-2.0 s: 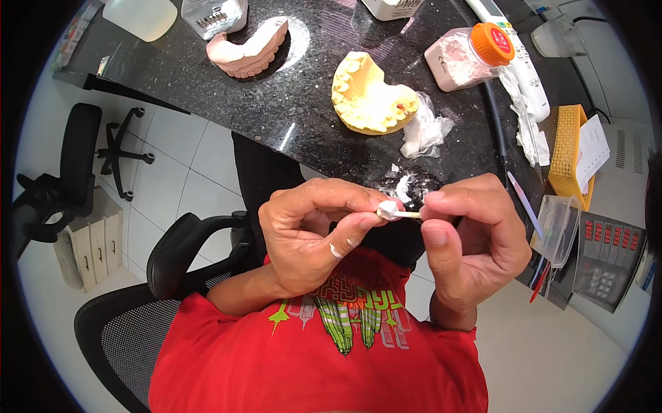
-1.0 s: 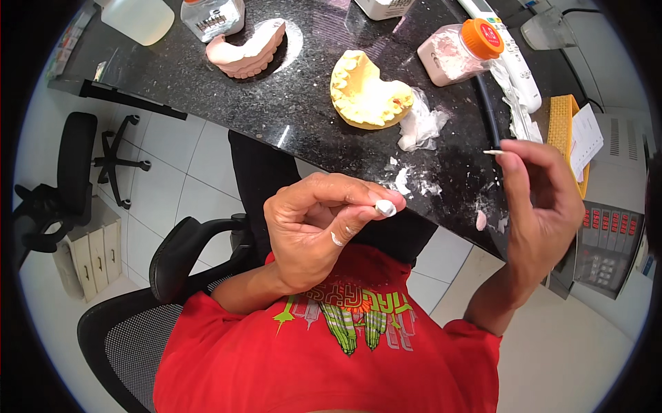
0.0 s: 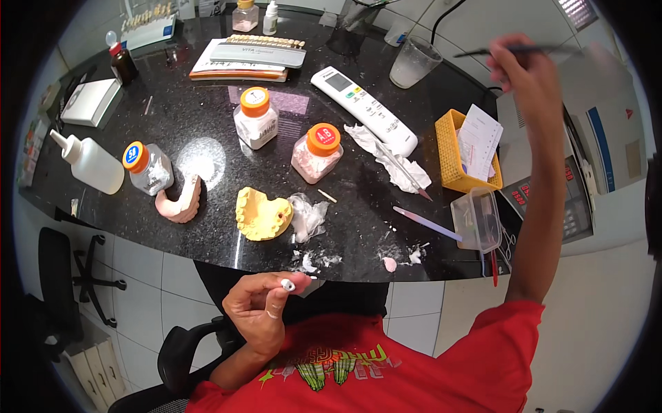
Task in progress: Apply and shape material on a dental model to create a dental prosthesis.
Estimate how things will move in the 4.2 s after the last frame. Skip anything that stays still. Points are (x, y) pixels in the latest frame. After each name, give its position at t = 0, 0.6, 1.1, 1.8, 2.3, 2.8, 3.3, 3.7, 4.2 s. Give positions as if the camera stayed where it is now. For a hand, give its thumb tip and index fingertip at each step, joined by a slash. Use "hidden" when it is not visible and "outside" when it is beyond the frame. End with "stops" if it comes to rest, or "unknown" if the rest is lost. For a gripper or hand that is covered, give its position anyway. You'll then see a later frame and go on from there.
white dental crown on a pin: (288, 285) (295, 289) (312, 291) (355, 293) (354, 295) (358, 293) (366, 289) stops
black-handled brush: (517, 50) (465, 153) (385, 263) (442, 273) (438, 271) (439, 269) (436, 274) (420, 273) (415, 273)
left hand: (282, 291)/(280, 282) (286, 293)/(288, 286) (306, 299)/(305, 292) (346, 299)/(344, 295) (346, 302)/(341, 295) (347, 302)/(343, 295) (354, 299)/(352, 289) (354, 294)/(354, 287) (356, 293)/(357, 285)
right hand: (493, 48)/(492, 50) (505, 67)/(507, 45) (381, 252)/(377, 241) (432, 275)/(438, 265) (427, 277)/(436, 268) (428, 279)/(436, 269) (431, 296)/(440, 274) (444, 278)/(439, 264) (434, 274)/(429, 263)

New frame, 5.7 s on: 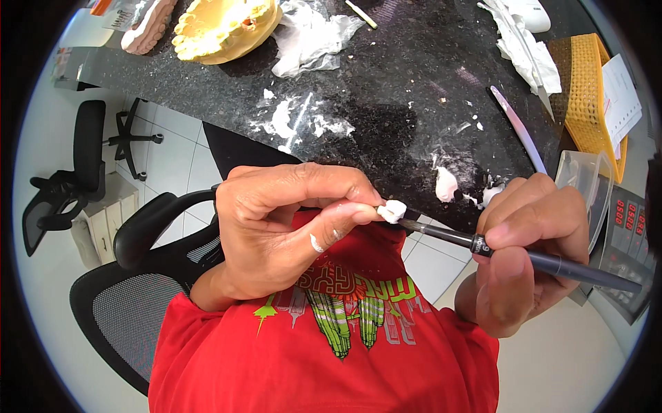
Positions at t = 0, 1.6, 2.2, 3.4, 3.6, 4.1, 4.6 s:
white dental crown on a pin: (392, 212) (298, 189) (300, 189) (376, 204) (375, 204) (376, 205) (387, 205)
black-handled brush: (517, 255) hidden (584, 163) (517, 264) (512, 267) (513, 268) (531, 259)
left hand: (366, 208)/(359, 202) (278, 186)/(299, 180) (289, 195)/(298, 185) (355, 212)/(365, 196) (352, 215)/(358, 196) (350, 213)/(355, 198) (360, 212)/(365, 197)

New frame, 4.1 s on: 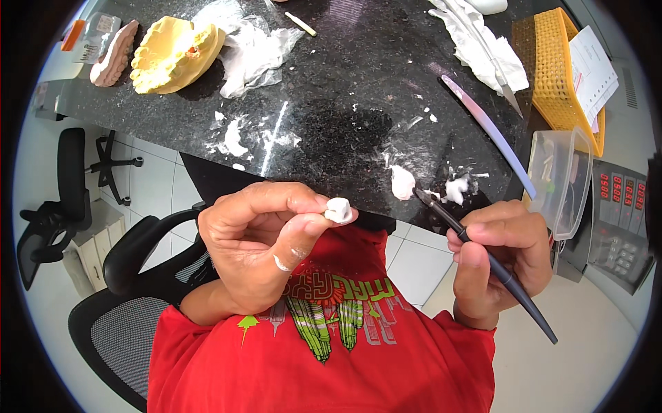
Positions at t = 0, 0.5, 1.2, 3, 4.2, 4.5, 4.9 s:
white dental crown on a pin: (338, 211) (350, 210) (337, 213) (341, 237) (336, 212) stops
black-handled brush: (489, 260) (507, 249) (489, 258) hidden (509, 237) stops
left hand: (315, 221)/(317, 207) (325, 220)/(327, 204) (313, 221)/(318, 208) (320, 233)/(324, 219) (319, 216)/(314, 207) (316, 218)/(309, 208) (319, 218)/(317, 206)
right hand: (455, 247)/(482, 229) (480, 249)/(500, 231) (458, 241)/(476, 226) unknown

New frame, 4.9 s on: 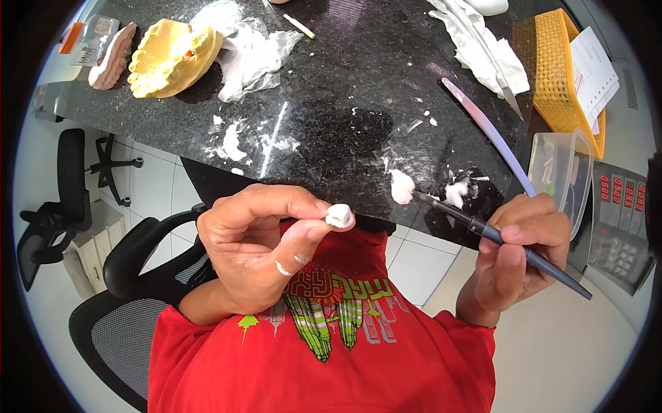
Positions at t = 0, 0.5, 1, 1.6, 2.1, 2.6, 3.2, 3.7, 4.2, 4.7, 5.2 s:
white dental crown on a pin: (338, 216) (352, 209) (349, 215) (355, 219) stops
black-handled brush: (507, 241) (520, 262) (505, 257) (486, 275) (479, 271) (479, 270) (478, 270) (483, 270) (486, 270) stops
left hand: (318, 223)/(316, 211) (324, 220)/(329, 205) (320, 214)/(328, 208) (325, 215)/(325, 214) (330, 221)/(335, 207) stops
right hand: (506, 242)/(513, 232) (522, 303)/(526, 259) (502, 297)/(528, 254) (494, 312)/(494, 275) (471, 290)/(489, 254) unknown

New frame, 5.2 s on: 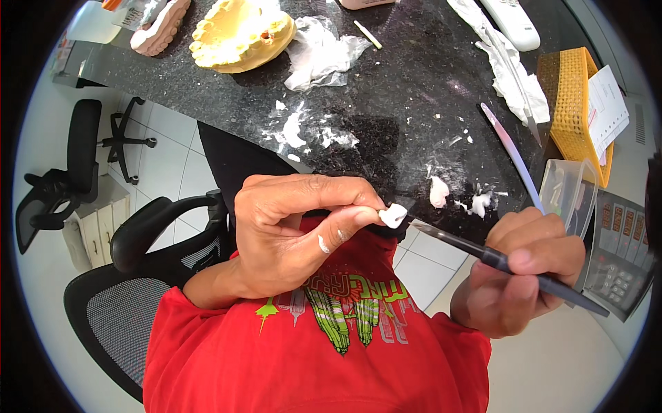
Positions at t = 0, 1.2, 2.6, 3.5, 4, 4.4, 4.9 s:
white dental crown on a pin: (393, 216) (373, 210) (370, 225) (380, 224) (385, 220) (379, 220) (378, 220)
black-handled brush: (510, 264) (537, 228) (507, 259) (528, 243) (510, 266) (499, 263) (496, 262)
left hand: (368, 213)/(372, 203) (350, 197)/(366, 207) (353, 207)/(365, 209) (360, 204)/(365, 208) (363, 204)/(372, 204) (357, 203)/(372, 204) (357, 202)/(372, 204)
right hand: (511, 288)/(517, 255) (545, 255)/(550, 216) (491, 254)/(513, 244) (511, 285)/(534, 247) (509, 295)/(519, 259) (476, 292)/(498, 259) (470, 289)/(491, 252)

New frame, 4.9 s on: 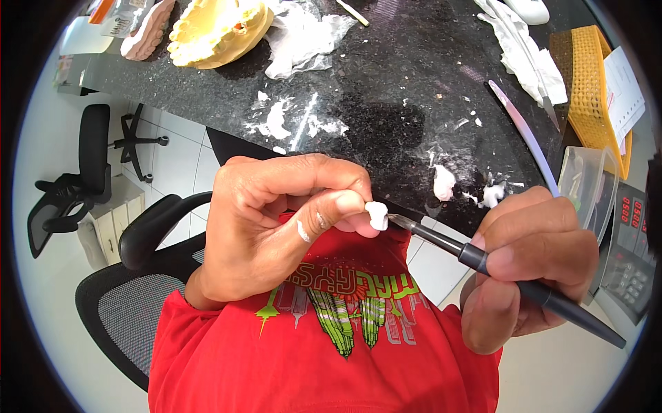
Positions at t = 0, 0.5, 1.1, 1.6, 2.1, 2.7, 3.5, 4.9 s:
white dental crown on a pin: (378, 216) (376, 217) (375, 216) (366, 225) (343, 224) (304, 178) (303, 155) (313, 154)
short pale stick: (353, 12) (353, 12) (353, 12) (353, 12) (353, 12) (353, 12) hidden (298, 171)
black-handled brush: (507, 273) (508, 274) (509, 274) (595, 251) (594, 171) (447, 48) (424, 42) (424, 42)
left hand: (353, 197)/(371, 198) (354, 199)/(369, 198) (353, 198)/(366, 200) (350, 207)/(369, 210) (324, 211)/(341, 214) (288, 184)/(299, 172) (276, 160)/(293, 145) (292, 159)/(293, 147)
right hand: (474, 303)/(503, 258) (471, 304)/(501, 259) (466, 299)/(499, 257) (592, 322)/(616, 252) (588, 169)/(606, 108) (449, 81)/(455, 64) (463, 164)/(414, 102) (336, 171)/(337, 158)

